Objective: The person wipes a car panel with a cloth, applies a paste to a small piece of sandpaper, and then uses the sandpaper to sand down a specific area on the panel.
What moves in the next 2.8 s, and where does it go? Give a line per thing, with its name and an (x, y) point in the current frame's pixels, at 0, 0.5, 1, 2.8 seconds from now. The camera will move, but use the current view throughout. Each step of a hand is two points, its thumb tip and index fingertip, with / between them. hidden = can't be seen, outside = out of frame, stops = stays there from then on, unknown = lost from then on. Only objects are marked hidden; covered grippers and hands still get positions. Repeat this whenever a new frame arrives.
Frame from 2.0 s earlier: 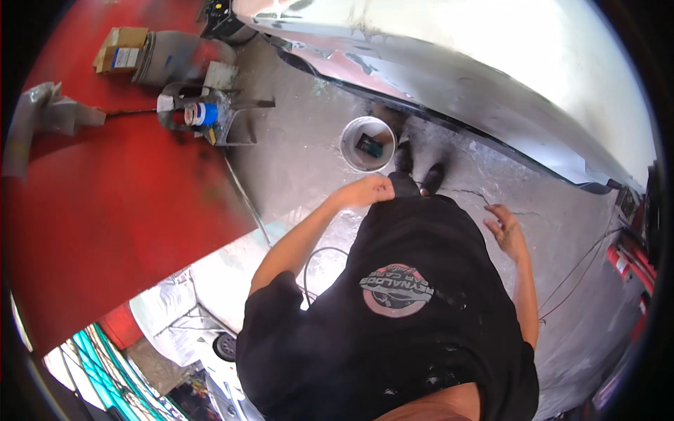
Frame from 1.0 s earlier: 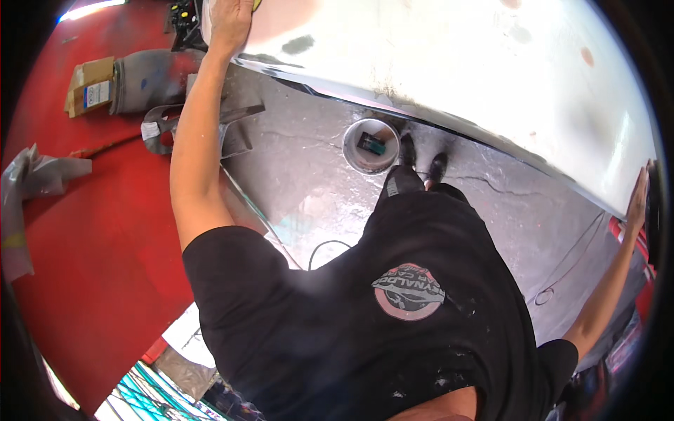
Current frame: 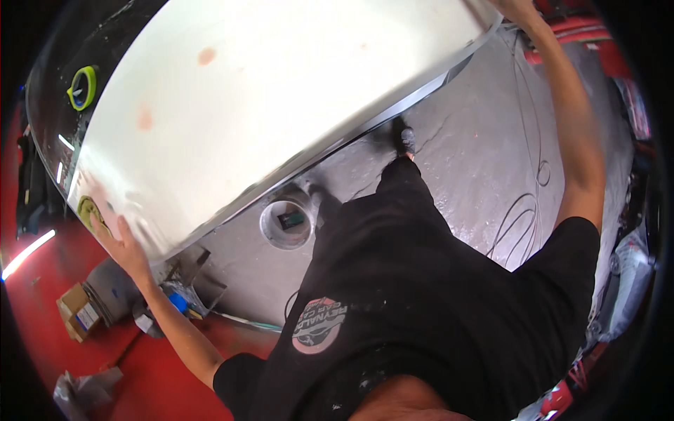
left hand: (116, 216)/(93, 212) (163, 176)/(146, 172) (159, 180)/(144, 176) (119, 196)/(98, 191)
right hand: outside outside outside (305, 91)/(281, 72)

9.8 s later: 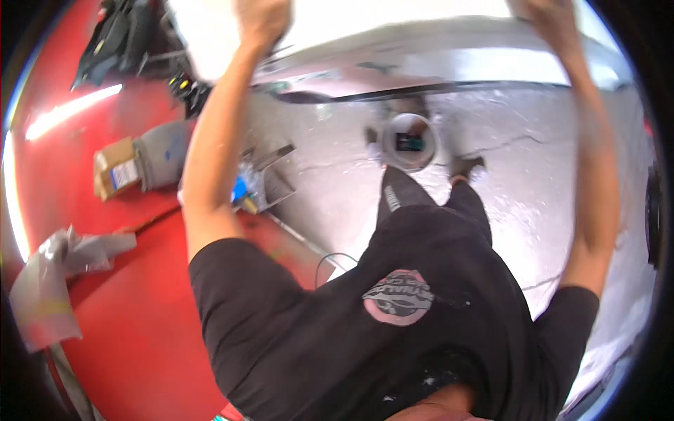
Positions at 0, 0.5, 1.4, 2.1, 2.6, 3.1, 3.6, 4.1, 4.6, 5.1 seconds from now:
yellow-green cloth: hidden outside outside outside outside outside outside outside outside (261, 24)
left hand: outside outside outside outside outside outside outside outside outside (298, 20)/(281, 5)

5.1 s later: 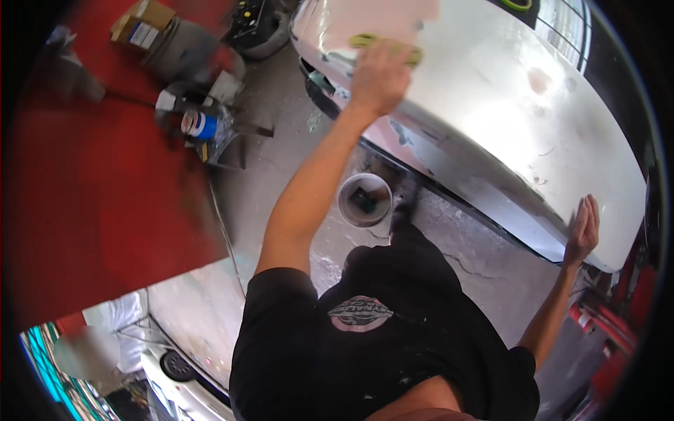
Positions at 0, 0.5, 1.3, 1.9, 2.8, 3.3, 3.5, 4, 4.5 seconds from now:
yellow-green cloth: (388, 47) (330, 4) outside (509, 178) (393, 103) (343, 83) (342, 68) (368, 2) (361, 5)
left hand: (409, 70)/(411, 52) (338, 10)/outside outside (492, 170)/(508, 181) (420, 144)/(432, 144) (306, 73)/(316, 80) (306, 64)/(312, 78) (354, 19)/(377, 10) (348, 23)/(365, 11)
right hand: (585, 210)/(585, 198) (561, 183)/(565, 174) (551, 182)/(559, 177) (516, 255)/(525, 251) (382, 247)/(394, 248) (300, 242)/(305, 245) (295, 229)/(300, 232) (282, 225)/(288, 227) (285, 218)/(290, 220)

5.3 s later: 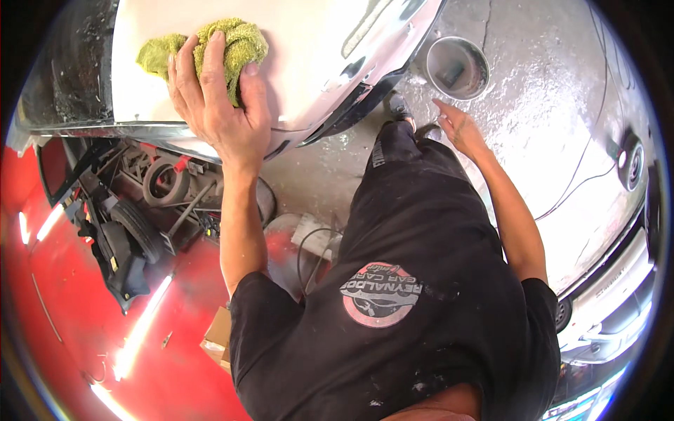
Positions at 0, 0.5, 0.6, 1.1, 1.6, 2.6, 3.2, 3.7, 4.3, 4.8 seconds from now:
yellow-green cloth: (211, 51) (210, 51) (210, 51) (221, 71) (211, 99) stops
white rag: (325, 307) (325, 307) (325, 307) (325, 307) (325, 307) (325, 307) (325, 307) (321, 299) (296, 336) (305, 357)
left hand: (253, 65)/(225, 34) (252, 64)/(227, 34) (254, 62)/(230, 33) (229, 78)/(200, 54) (459, 199)/(455, 189) (418, 212)/(415, 211) (362, 257)/(364, 253) (326, 286)/(336, 292) (313, 325)/(307, 323) (308, 318)/(301, 317)
right hand: (441, 121)/(436, 100) (425, 115)/(420, 107) (429, 127)/(430, 125) (462, 150)/(468, 147) (585, 140)/(571, 145) (500, 196)/(489, 189) (364, 407)/(366, 407) (331, 313)/(336, 302) (322, 306)/(307, 311) (315, 314)/(299, 316)

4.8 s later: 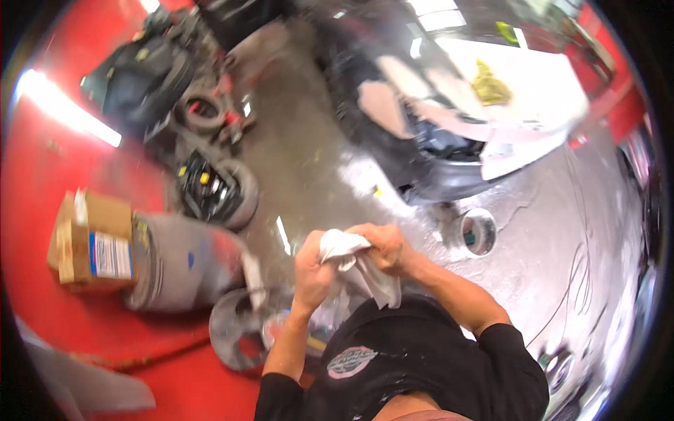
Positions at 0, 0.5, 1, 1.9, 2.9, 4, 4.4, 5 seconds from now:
white rag: (356, 259) (431, 231) (331, 259) (209, 338) (218, 339) (267, 288) (314, 302) hidden
left hand: (335, 254)/(339, 240) (372, 228)/(369, 209) (294, 247)/(291, 234) (217, 330)/(201, 334) (218, 336)/(205, 331) (264, 291)/(262, 289) (406, 271)/(403, 267) (449, 246)/(444, 246)
right hand: (358, 251)/(346, 233) (402, 230)/(402, 200) (356, 260)/(344, 243) (433, 261)/(430, 251) (433, 275)/(432, 266) (444, 292)/(444, 283) (476, 319)/(475, 315) (494, 315)/(493, 311)

